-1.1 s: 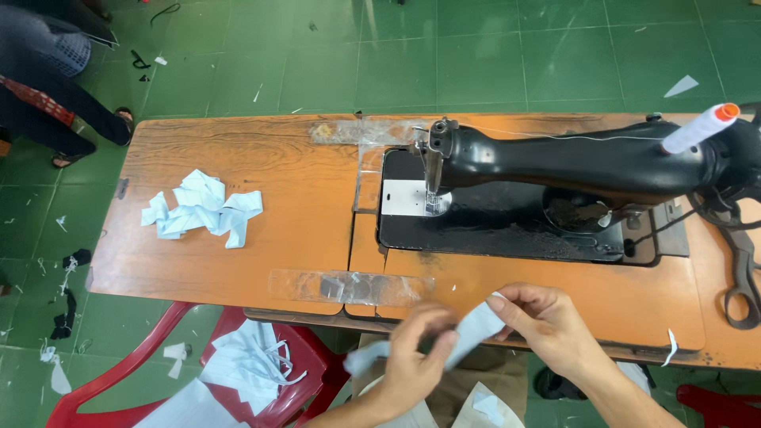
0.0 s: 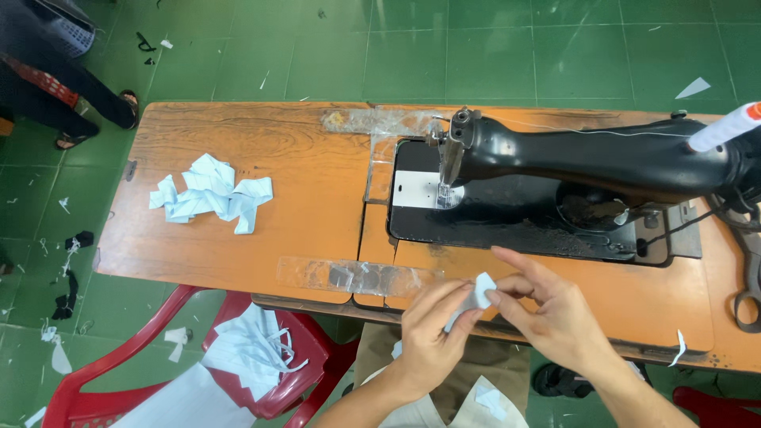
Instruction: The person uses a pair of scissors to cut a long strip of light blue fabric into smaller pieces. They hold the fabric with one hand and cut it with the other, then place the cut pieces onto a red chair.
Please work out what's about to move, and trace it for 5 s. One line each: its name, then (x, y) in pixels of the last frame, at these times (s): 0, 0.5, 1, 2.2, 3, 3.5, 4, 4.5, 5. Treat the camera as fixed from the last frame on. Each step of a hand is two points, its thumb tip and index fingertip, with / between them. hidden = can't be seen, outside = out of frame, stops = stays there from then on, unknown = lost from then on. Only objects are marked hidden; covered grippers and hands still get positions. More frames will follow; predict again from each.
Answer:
long light blue fabric strip: (466, 306) (469, 320) (449, 312) (437, 251) (483, 289) (480, 299) (475, 298) (479, 297) (449, 279)
large dark metal scissors: (747, 244) (747, 244) hidden hidden (750, 274) (676, 316) (602, 357) (591, 344) outside
left hand: (475, 307)/(471, 288) (472, 306)/(478, 297) (455, 388)/(470, 374) (425, 266)/(442, 221) (472, 326)/(492, 276) (461, 338)/(486, 292) (457, 334)/(483, 291) (460, 334)/(487, 292) (447, 310)/(454, 252)
right hand: (493, 300)/(492, 252) (478, 312)/(471, 292) (455, 231)/(459, 228) (471, 235)/(450, 207) (750, 315)/outside unknown

